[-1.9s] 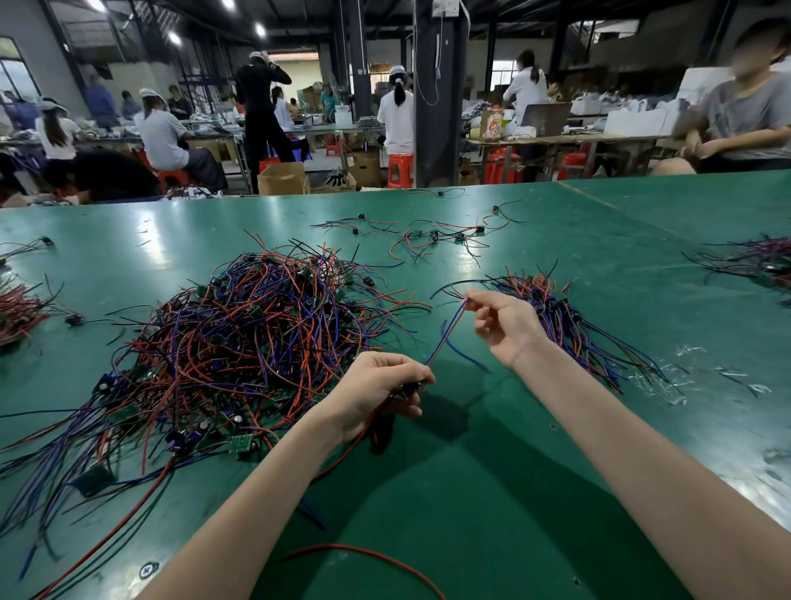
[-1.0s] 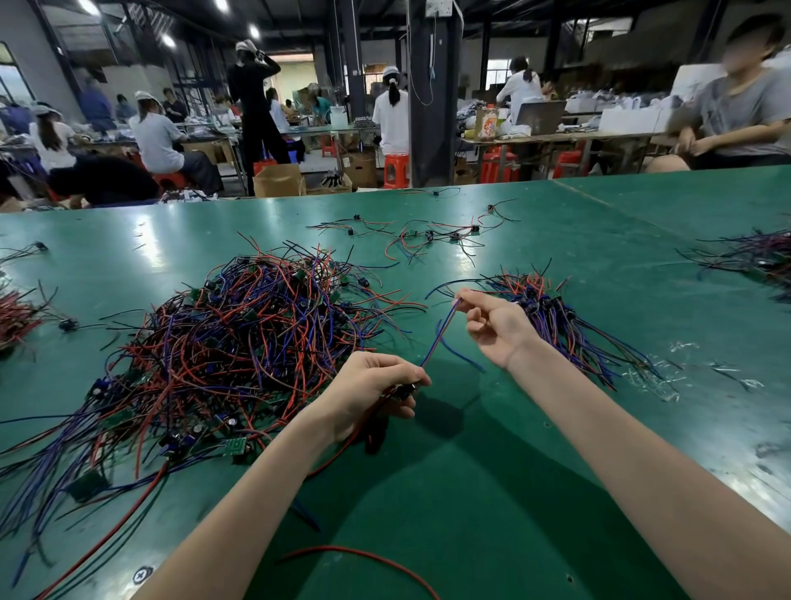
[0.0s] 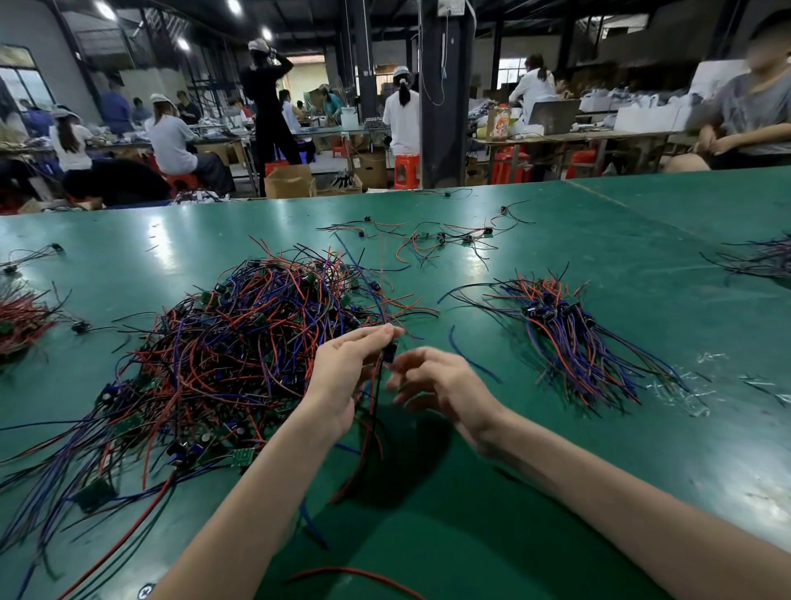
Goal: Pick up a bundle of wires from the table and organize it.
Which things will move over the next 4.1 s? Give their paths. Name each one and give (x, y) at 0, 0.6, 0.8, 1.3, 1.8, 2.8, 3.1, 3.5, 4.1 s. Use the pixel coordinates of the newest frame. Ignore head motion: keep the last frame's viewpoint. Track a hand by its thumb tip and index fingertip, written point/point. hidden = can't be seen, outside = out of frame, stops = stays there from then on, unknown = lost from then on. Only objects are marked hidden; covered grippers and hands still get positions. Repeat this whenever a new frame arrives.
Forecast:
small circuit board with red, black and blue wires: (388, 353) (397, 350) (411, 343) (401, 342) (401, 339) (352, 315) (343, 316) (343, 319) (349, 323)
left hand: (393, 332)/(403, 331) (394, 328)/(411, 334) (408, 346)/(415, 325) (401, 347)/(401, 327) (405, 356)/(402, 327) (365, 325)/(346, 310) (352, 325)/(335, 311) (353, 330)/(335, 315) (358, 333)/(339, 317)
right hand: (405, 375)/(391, 369) (385, 369)/(380, 372) (400, 358)/(398, 364) (403, 373)/(401, 383) (402, 369)/(399, 385) (399, 417)/(392, 411) (399, 420)/(378, 396) (392, 418)/(378, 416) (390, 417)/(372, 419)

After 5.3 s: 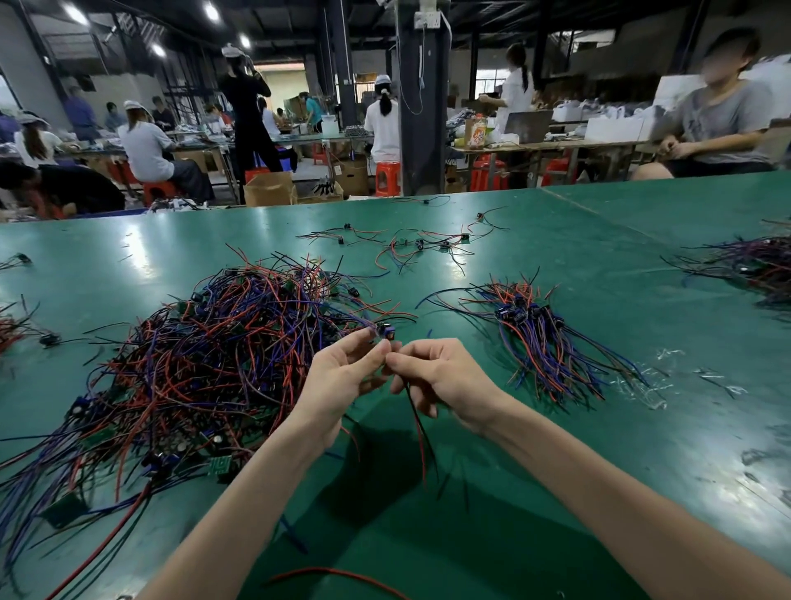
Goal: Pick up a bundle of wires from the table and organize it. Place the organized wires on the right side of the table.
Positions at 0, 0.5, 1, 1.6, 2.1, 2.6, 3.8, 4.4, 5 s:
small circuit board with red, black and blue wires: (386, 333) (525, 309) hidden hidden hidden hidden hidden hidden hidden
small circuit board with red and black wires: hidden hidden hidden hidden (233, 279) (209, 206) (419, 351) (456, 304) (461, 310)
left hand: (388, 344)/(386, 331) (383, 334)/(397, 333) (375, 352)/(389, 355) (242, 328)/(240, 318) (219, 304)/(228, 304) (196, 197)/(192, 189) (406, 373)/(404, 325) (372, 341)/(375, 330) (380, 346)/(383, 345)
right hand: (386, 358)/(392, 376) (525, 315)/(526, 326) (511, 300)/(511, 299) (449, 369)/(421, 352) (444, 369)/(418, 363) (441, 366)/(417, 362) (423, 343)/(415, 340) (461, 300)/(457, 298) (468, 308)/(466, 309)

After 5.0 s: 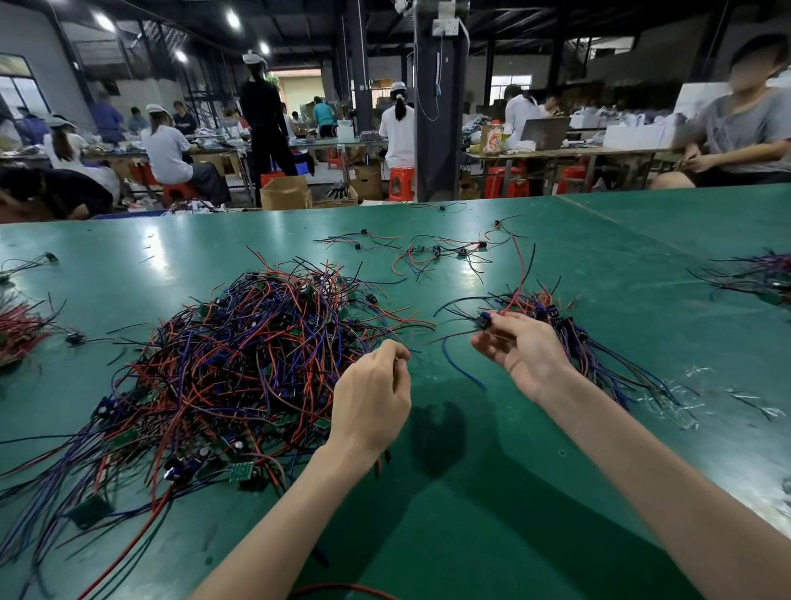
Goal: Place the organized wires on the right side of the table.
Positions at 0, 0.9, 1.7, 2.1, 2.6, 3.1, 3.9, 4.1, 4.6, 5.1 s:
small circuit board with red and black wires: (483, 320) (424, 270) stops
small circuit board with red, black and blue wires: hidden hidden (382, 299) (431, 330) (435, 348) (415, 363) (407, 375) (404, 379) (412, 388) (410, 390)
left hand: (401, 356)/(404, 354) (400, 373)/(404, 370) (379, 351)/(383, 347) (370, 338)/(377, 342) (429, 377)/(433, 381) (422, 361)/(413, 377) (422, 353)/(421, 378) (422, 362)/(424, 375) (422, 374)/(425, 385) (413, 378)/(425, 389)
right hand: (490, 319)/(488, 320) (358, 312)/(360, 317) (372, 287)/(371, 275) (429, 332)/(411, 322) (436, 341)/(432, 335) (414, 357)/(411, 354) (451, 334)/(440, 339) (464, 329)/(453, 333) (478, 320)/(468, 322) (478, 325)/(471, 324)

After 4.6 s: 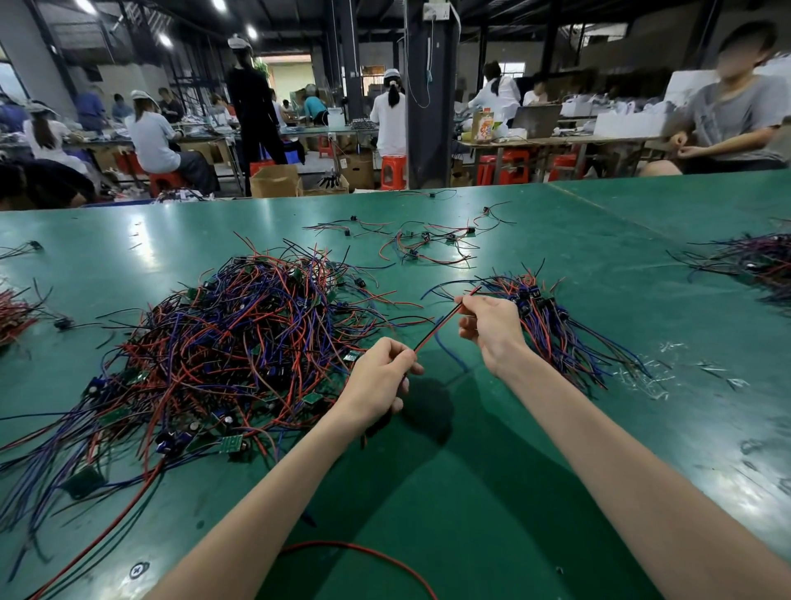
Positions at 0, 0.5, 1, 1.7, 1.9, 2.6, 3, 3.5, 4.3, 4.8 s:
left hand: (408, 351)/(410, 361) (400, 355)/(410, 365) (404, 353)/(403, 367) (403, 357)/(403, 369) (404, 357)/(404, 369) (408, 355)/(408, 368) (410, 359)/(408, 370) (426, 362)/(424, 375) (414, 354)/(414, 368) (416, 351)/(418, 362)
right hand: (463, 299)/(453, 301) (462, 305)/(455, 303) (459, 318)/(447, 308) (443, 300)/(436, 307) (450, 303)/(442, 317) (465, 304)/(463, 309) (466, 297)/(465, 303) (472, 311)/(478, 312) (471, 288)/(480, 293) (475, 278)/(485, 281)

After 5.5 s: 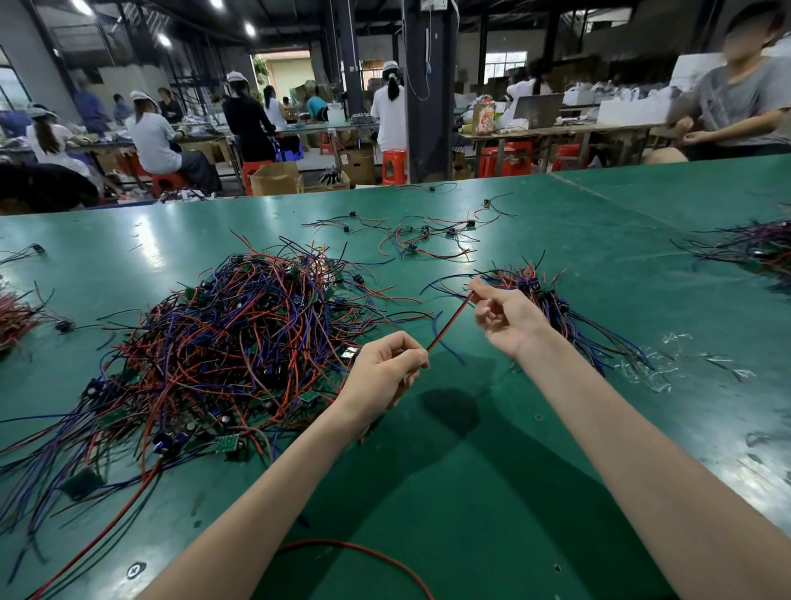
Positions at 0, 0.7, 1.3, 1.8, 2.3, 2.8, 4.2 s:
small circuit board with red, black and blue wires: (403, 359) (373, 332) (380, 323) (376, 327) (349, 304) (322, 302) (312, 307)
left hand: (423, 353)/(422, 366) (380, 308)/(379, 310) (392, 327)/(390, 310) (391, 342)/(390, 313) (365, 314)/(356, 293) (340, 307)/(323, 290) (330, 310)/(309, 304)
right hand: (468, 286)/(472, 290) (366, 353)/(370, 358) (383, 351)/(375, 360) (381, 363)/(375, 368) (371, 368)/(381, 378) (378, 393)/(371, 380) (364, 390)/(355, 397)

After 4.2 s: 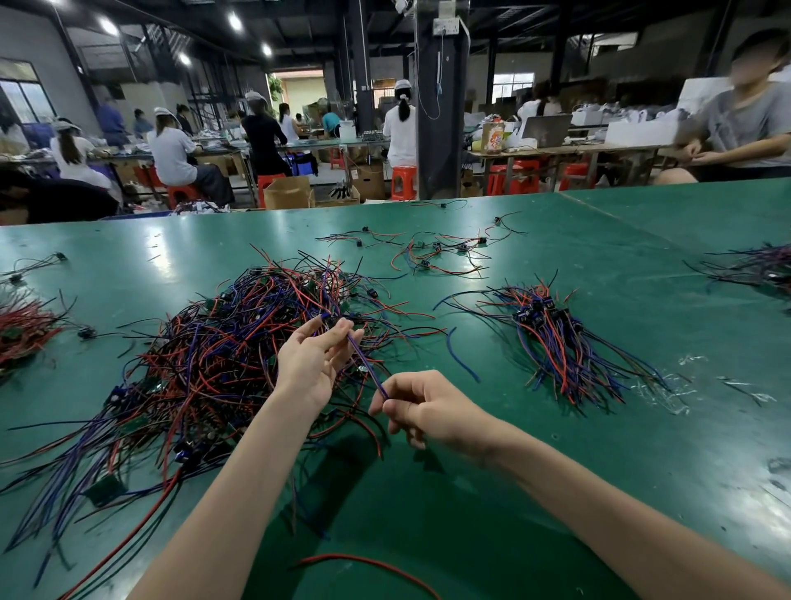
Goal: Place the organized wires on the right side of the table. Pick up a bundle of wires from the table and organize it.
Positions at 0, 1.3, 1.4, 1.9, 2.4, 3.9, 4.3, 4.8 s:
small circuit board with red, black and blue wires: (331, 322) (537, 310) (538, 308) hidden hidden hidden hidden hidden
small circuit board with red, black and blue wires: hidden hidden hidden hidden hidden (379, 344) (395, 358) (399, 372)
left hand: (347, 325)/(326, 318) (398, 332)/(395, 328) (398, 334)/(395, 330) (399, 349)/(406, 342) (395, 358)/(408, 352) (362, 335)/(386, 336) (396, 332)/(409, 338) (407, 337)/(421, 345)
right hand: (381, 405)/(373, 412) (546, 315)/(547, 319) (546, 323)/(554, 325) (507, 316)/(506, 296) (530, 327)/(521, 298) (413, 306)/(410, 312) (437, 318)/(436, 345) (395, 378)/(400, 368)

